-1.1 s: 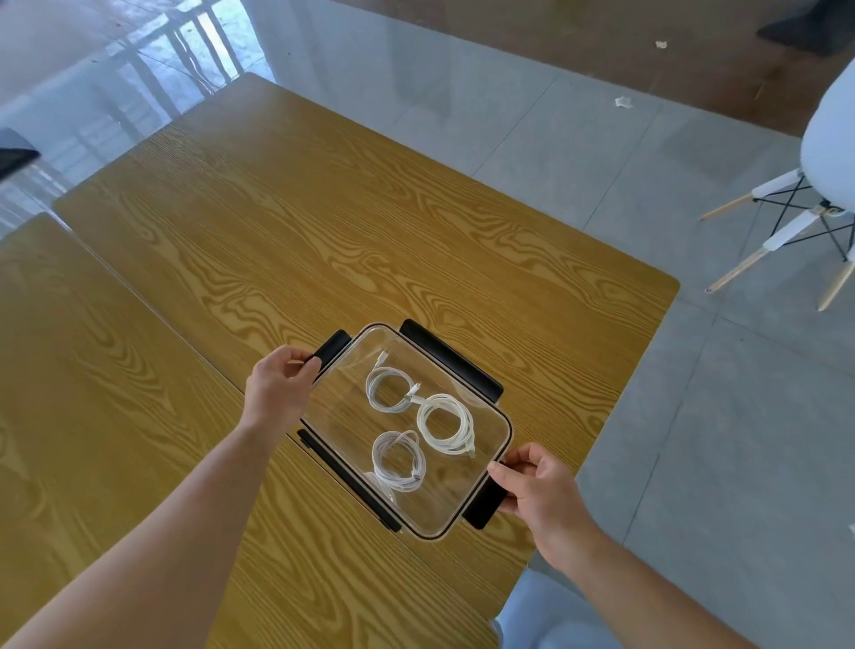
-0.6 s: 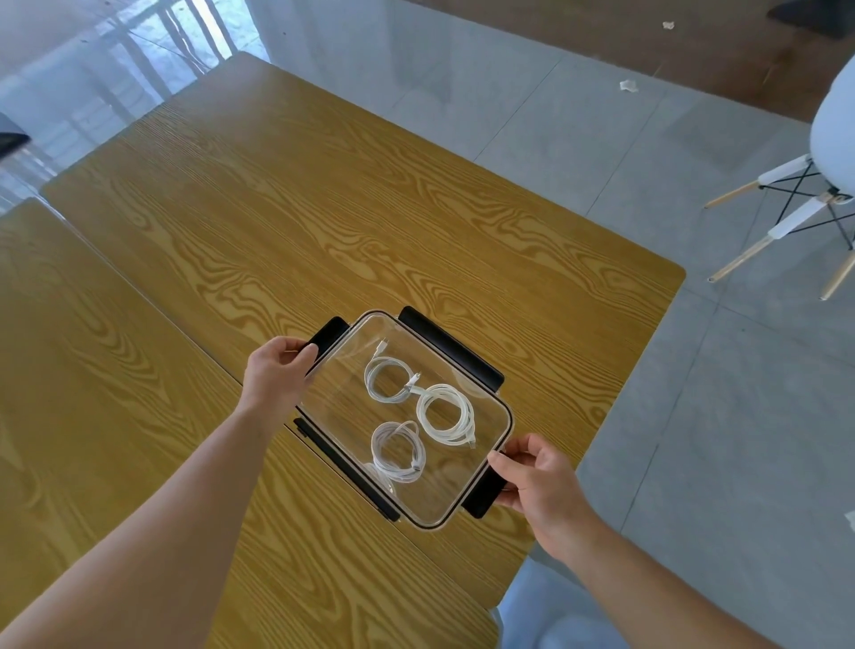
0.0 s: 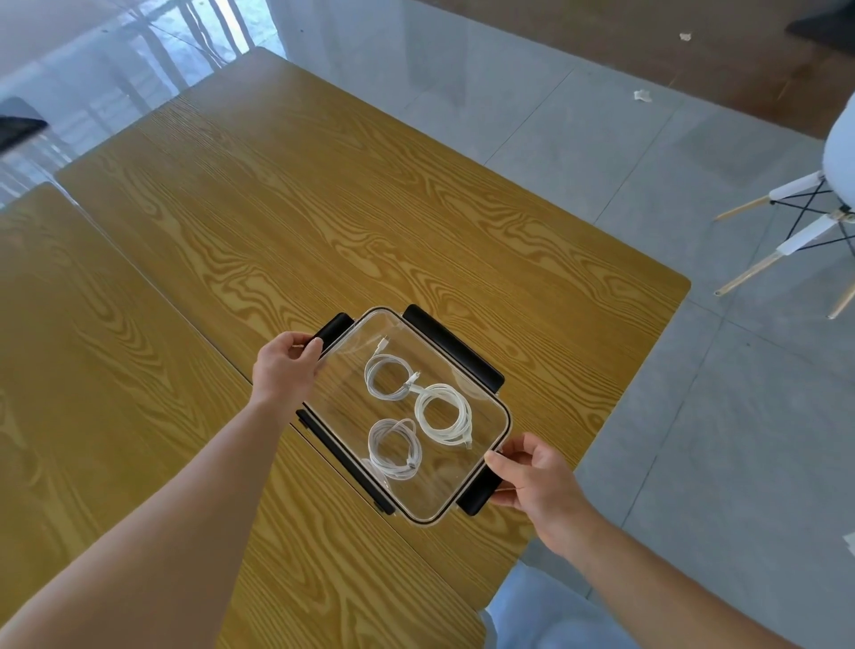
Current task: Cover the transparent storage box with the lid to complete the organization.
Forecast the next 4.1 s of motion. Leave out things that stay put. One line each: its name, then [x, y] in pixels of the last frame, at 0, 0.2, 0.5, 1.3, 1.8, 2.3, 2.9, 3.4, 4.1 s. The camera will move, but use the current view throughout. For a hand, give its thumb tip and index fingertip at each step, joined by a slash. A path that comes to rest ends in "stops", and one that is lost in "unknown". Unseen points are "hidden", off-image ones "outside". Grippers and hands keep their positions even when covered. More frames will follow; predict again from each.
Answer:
left hand: [318, 339]/[319, 343] [318, 350]/[314, 337] [319, 391]/[295, 361] [345, 452]/[311, 430] [351, 454]/[326, 442] [349, 447]/[329, 431] [390, 465]/[369, 438] [469, 511]/[437, 454] [454, 504]/[433, 452]
right hand: [486, 457]/[494, 459] [491, 458]/[501, 458] [523, 407]/[524, 396] [465, 365]/[461, 336] [466, 380]/[458, 348] [470, 383]/[456, 353] [420, 346]/[416, 314] [361, 320]/[350, 315] [358, 318]/[351, 327]

